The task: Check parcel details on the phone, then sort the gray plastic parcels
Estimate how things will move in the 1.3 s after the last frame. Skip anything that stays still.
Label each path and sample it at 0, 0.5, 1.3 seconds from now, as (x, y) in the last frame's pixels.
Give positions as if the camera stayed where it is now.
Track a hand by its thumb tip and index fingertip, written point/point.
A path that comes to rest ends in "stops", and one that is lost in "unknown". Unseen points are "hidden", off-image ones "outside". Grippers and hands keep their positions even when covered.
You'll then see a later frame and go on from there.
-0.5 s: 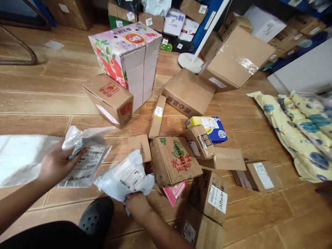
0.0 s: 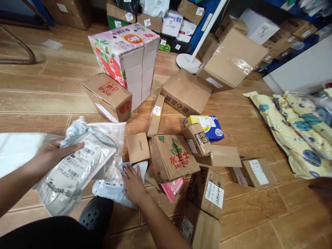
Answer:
pale gray plastic parcel: (119, 183) (135, 169) (135, 169)
translucent gray plastic parcel: (80, 165) (107, 179) (117, 177)
pink plastic parcel: (171, 187) (171, 187) (163, 186)
left hand: (87, 146)/(84, 149) (127, 168)/(123, 170) (133, 165)/(127, 166)
right hand: (122, 184)/(117, 173) (130, 206)/(130, 201) (169, 201)/(166, 187)

